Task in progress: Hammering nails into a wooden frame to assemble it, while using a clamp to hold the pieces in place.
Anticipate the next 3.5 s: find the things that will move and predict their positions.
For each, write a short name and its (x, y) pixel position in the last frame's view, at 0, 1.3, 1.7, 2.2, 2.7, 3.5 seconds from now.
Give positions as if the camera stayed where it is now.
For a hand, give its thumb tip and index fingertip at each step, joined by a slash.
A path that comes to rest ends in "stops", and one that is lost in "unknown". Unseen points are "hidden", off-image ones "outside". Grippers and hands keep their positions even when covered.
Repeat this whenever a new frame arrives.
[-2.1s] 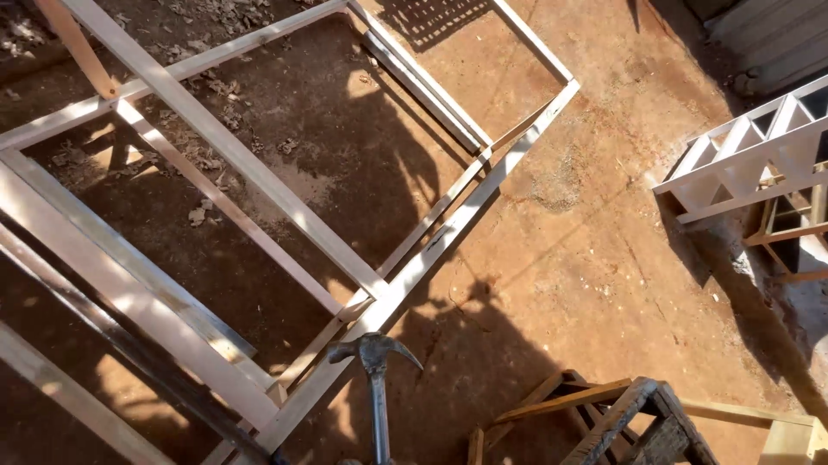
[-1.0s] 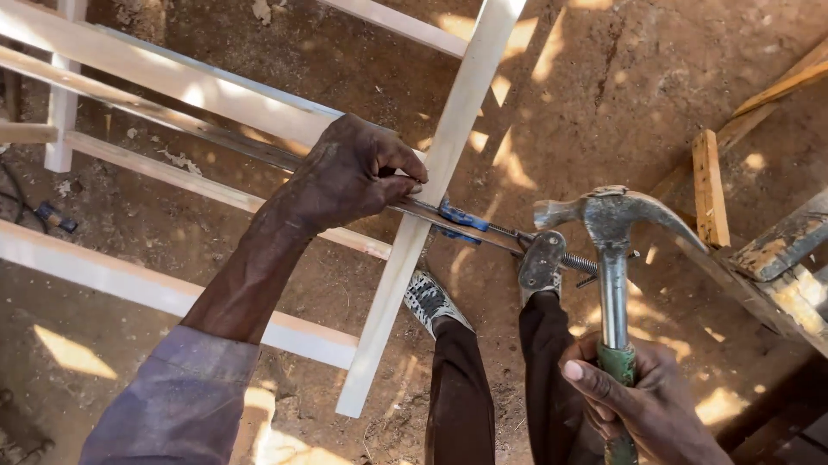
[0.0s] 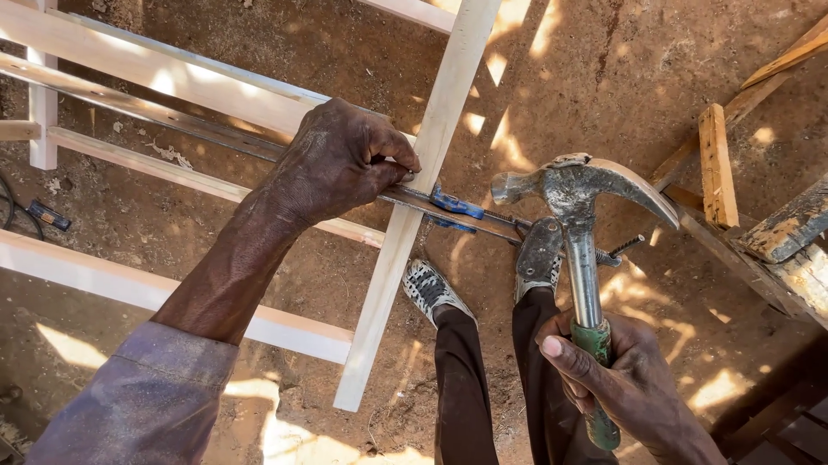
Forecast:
claw hammer with green grip: (585, 287) (490, 265) (493, 265) (488, 263) (469, 241) (543, 183)
small nail: (408, 177) (392, 160) (396, 155) hidden hidden hidden
left hand: (395, 174)/(416, 170) (394, 166)/(421, 166) (403, 168)/(414, 167) (381, 117)/(399, 116) (365, 112)/(359, 130) (368, 93)/(379, 86)
right hand: (546, 342)/(548, 358) (504, 317)/(509, 339) (498, 324)/(498, 341) (487, 318)/(498, 345) (477, 302)/(485, 331) (565, 199)/(616, 213)

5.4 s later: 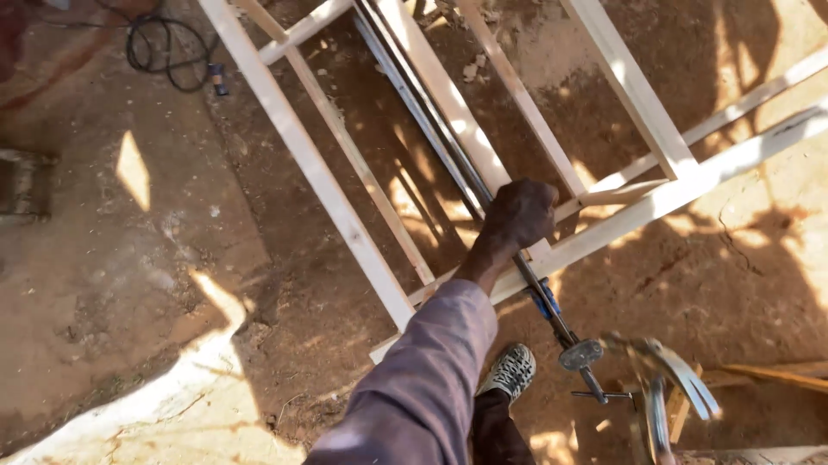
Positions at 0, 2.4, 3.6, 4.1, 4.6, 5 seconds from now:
left hand: (549, 208)/(549, 217) outside outside outside outside outside

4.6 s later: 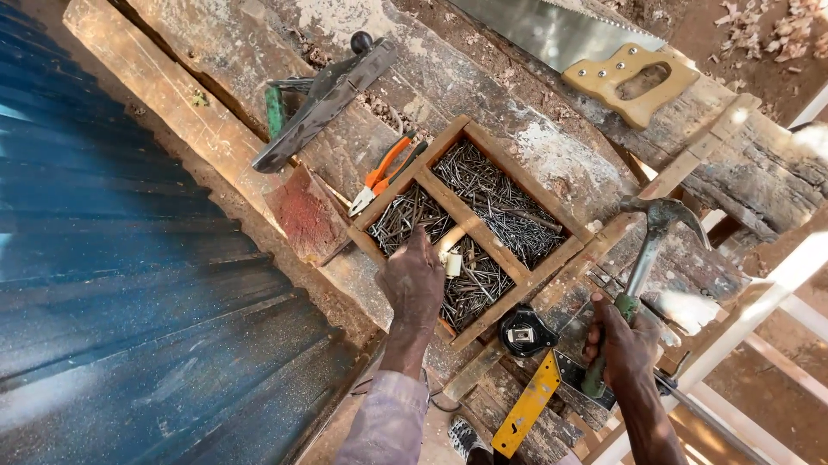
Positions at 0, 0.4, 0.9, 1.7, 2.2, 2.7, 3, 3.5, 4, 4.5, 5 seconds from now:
left hand: (432, 238)/(423, 242) (433, 261)/(417, 230) (431, 234)/(418, 222) (431, 238)/(414, 230) (398, 216)/(396, 216) (422, 246)/(410, 229) (428, 249)/(419, 237) (413, 267)/(405, 257) (421, 248)/(411, 230) (404, 285)/(406, 276) (438, 350)/(440, 341)

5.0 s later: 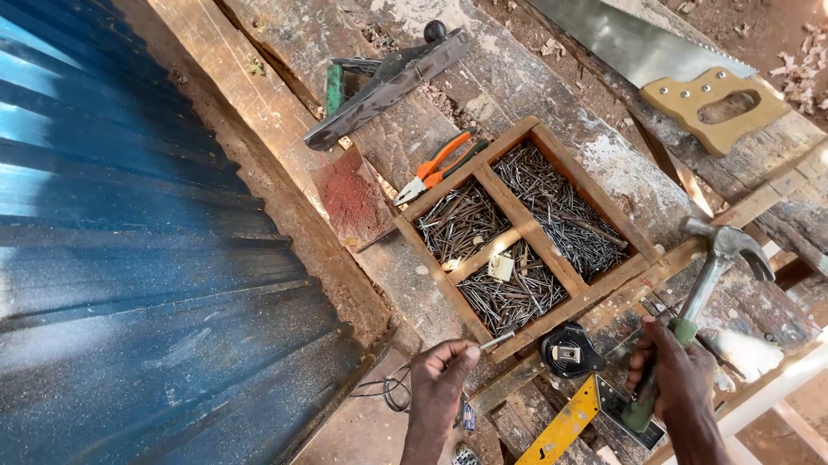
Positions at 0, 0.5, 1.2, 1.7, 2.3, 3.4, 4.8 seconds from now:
claw hammer with green grip: (691, 310) (680, 312) (475, 267) stops
long steel nail: (495, 341) (450, 328) (415, 261) (410, 257) stops
left hand: (476, 356)/(477, 347) (438, 342)/(445, 348) (409, 274)/(409, 279) (404, 272)/(405, 276) stops
right hand: (648, 324)/(644, 343) (656, 325)/(644, 349) (455, 252)/(476, 240) (453, 224)/(464, 219) (484, 271)/(467, 263) (464, 197)/(456, 201) (473, 258)/(463, 268)

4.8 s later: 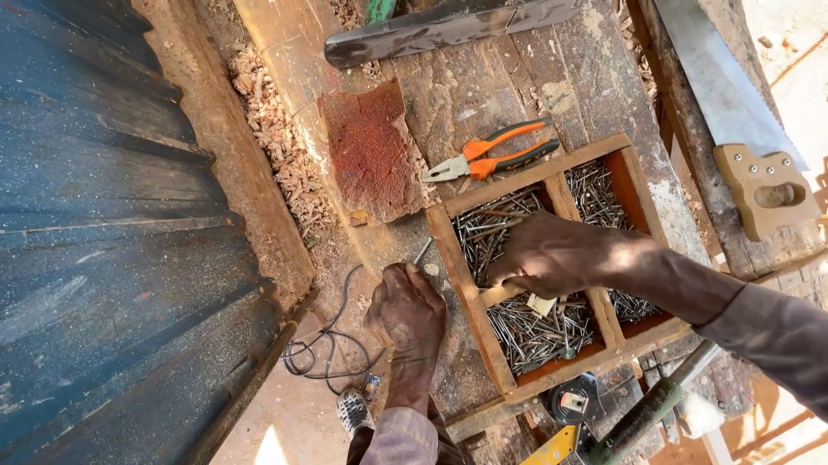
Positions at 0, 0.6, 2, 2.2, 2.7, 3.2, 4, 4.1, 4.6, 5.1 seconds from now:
right hand: (508, 281)/(488, 287) (516, 276)/(501, 285) (527, 275)/(505, 270) (515, 277)/(498, 277) (511, 269)/(496, 259) (526, 251)/(512, 241) (607, 279)/(593, 272) (597, 274)/(586, 268) (553, 269)/(546, 270) (558, 276)/(549, 276)

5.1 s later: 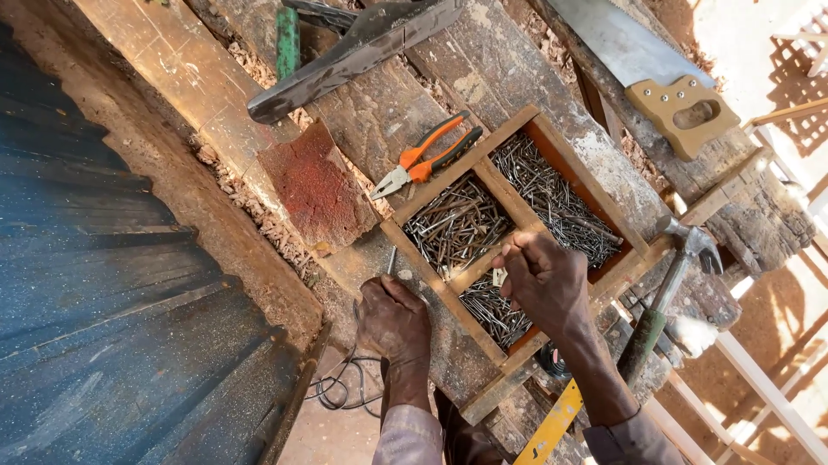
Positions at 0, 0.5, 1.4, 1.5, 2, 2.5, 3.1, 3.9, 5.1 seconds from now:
steel nail: hidden hidden hidden hidden hidden (517, 210) (495, 211) (468, 213) (464, 221)
right hand: (512, 246)/(505, 248) (511, 237)/(504, 235) (478, 253)/(476, 251) (471, 251)/(463, 250) (478, 241)/(477, 253) (531, 207)/(522, 203) (493, 243)/(480, 241) (486, 213)/(474, 209) (496, 235)/(485, 229)

